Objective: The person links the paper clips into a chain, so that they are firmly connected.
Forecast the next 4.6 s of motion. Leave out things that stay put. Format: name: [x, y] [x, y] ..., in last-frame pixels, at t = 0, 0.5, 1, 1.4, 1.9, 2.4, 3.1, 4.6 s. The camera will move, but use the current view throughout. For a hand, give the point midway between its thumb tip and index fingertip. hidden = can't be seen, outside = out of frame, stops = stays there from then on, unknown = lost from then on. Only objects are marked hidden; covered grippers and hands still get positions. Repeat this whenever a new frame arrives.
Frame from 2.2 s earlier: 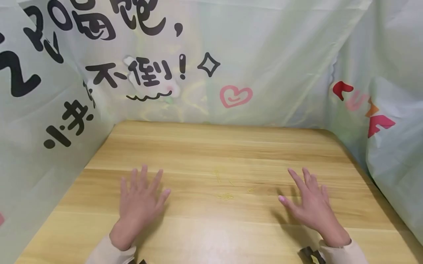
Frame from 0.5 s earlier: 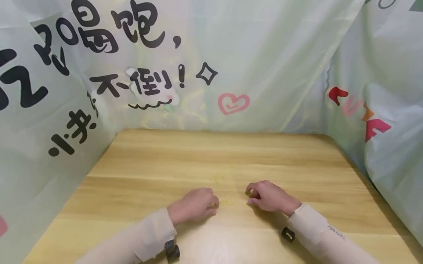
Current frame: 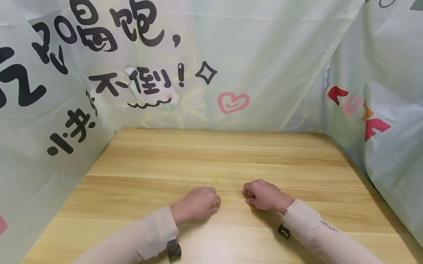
yellow paper clip: [217, 201] [219, 199] [217, 198] [217, 194] [215, 195] [211, 187] [210, 181] [210, 175]
yellow paper clip: [246, 195] [245, 195] [246, 194] [246, 194] [247, 193] hidden hidden [243, 172]
left hand: [221, 211] [220, 209] [218, 208] [218, 203] [218, 197] [217, 190] [214, 182] [213, 177]
right hand: [250, 200] [253, 200] [254, 200] [255, 198] [259, 197] [260, 197] [258, 195] [243, 177]

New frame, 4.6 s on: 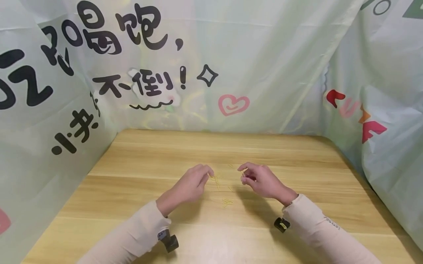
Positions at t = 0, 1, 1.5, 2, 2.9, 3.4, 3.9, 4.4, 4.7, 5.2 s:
yellow paper clip: [211, 175] [213, 174] [216, 174] [219, 174] [221, 175] [221, 175] [219, 174] [220, 178] stops
yellow paper clip: [243, 172] [236, 170] [233, 171] [229, 172] [225, 175] stops
left hand: [213, 177] [218, 176] [221, 174] [223, 174] [223, 173] [222, 172] [220, 171] [223, 177] [225, 180] [227, 180]
right hand: [243, 177] [238, 173] [234, 173] [230, 173] [226, 175] [226, 177] [227, 178] [232, 172] [230, 170] [228, 171]

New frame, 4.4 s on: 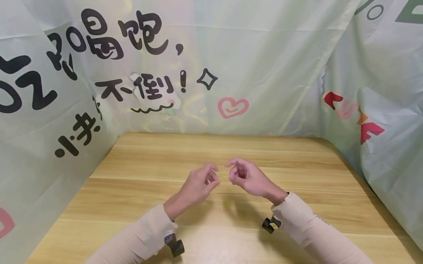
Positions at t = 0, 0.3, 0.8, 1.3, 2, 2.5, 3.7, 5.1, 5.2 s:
right hand: [231, 173] [230, 171] [228, 172] [229, 172] [231, 182] [232, 186] [236, 191] stops

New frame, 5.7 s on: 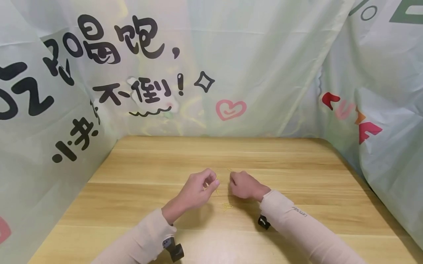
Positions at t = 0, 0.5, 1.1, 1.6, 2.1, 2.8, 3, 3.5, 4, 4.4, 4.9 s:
yellow paper clip: hidden [230, 183] [229, 175] [227, 174] [225, 174] [222, 175] [221, 175] [222, 177] stops
right hand: [236, 186] [235, 184] [230, 174] [229, 174] [227, 174] [224, 176] [224, 177] [223, 179] [227, 178] [229, 173] [227, 171]

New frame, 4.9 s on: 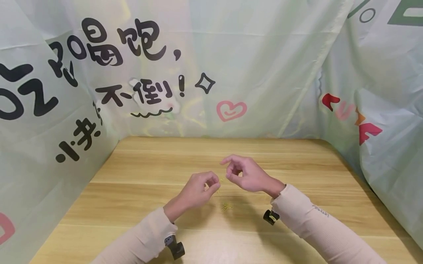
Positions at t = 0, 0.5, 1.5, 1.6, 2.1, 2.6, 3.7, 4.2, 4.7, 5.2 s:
yellow paper clip: [225, 177] [223, 177] [219, 180] [218, 180] [219, 181] stops
right hand: [227, 171] [225, 172] [230, 164] [230, 164] [231, 168] [235, 181] [237, 184] [241, 185] [236, 181] [238, 178]

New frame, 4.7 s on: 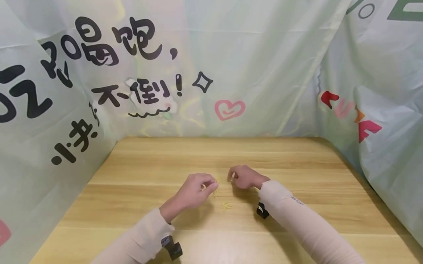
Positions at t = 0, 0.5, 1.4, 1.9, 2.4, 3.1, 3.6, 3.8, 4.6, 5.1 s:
yellow paper clip: [230, 178] [232, 174] [230, 174] [228, 172] [229, 171] [224, 172] [221, 173] stops
right hand: [235, 181] [237, 178] [233, 179] [231, 172] [231, 171] [226, 174] [224, 175] stops

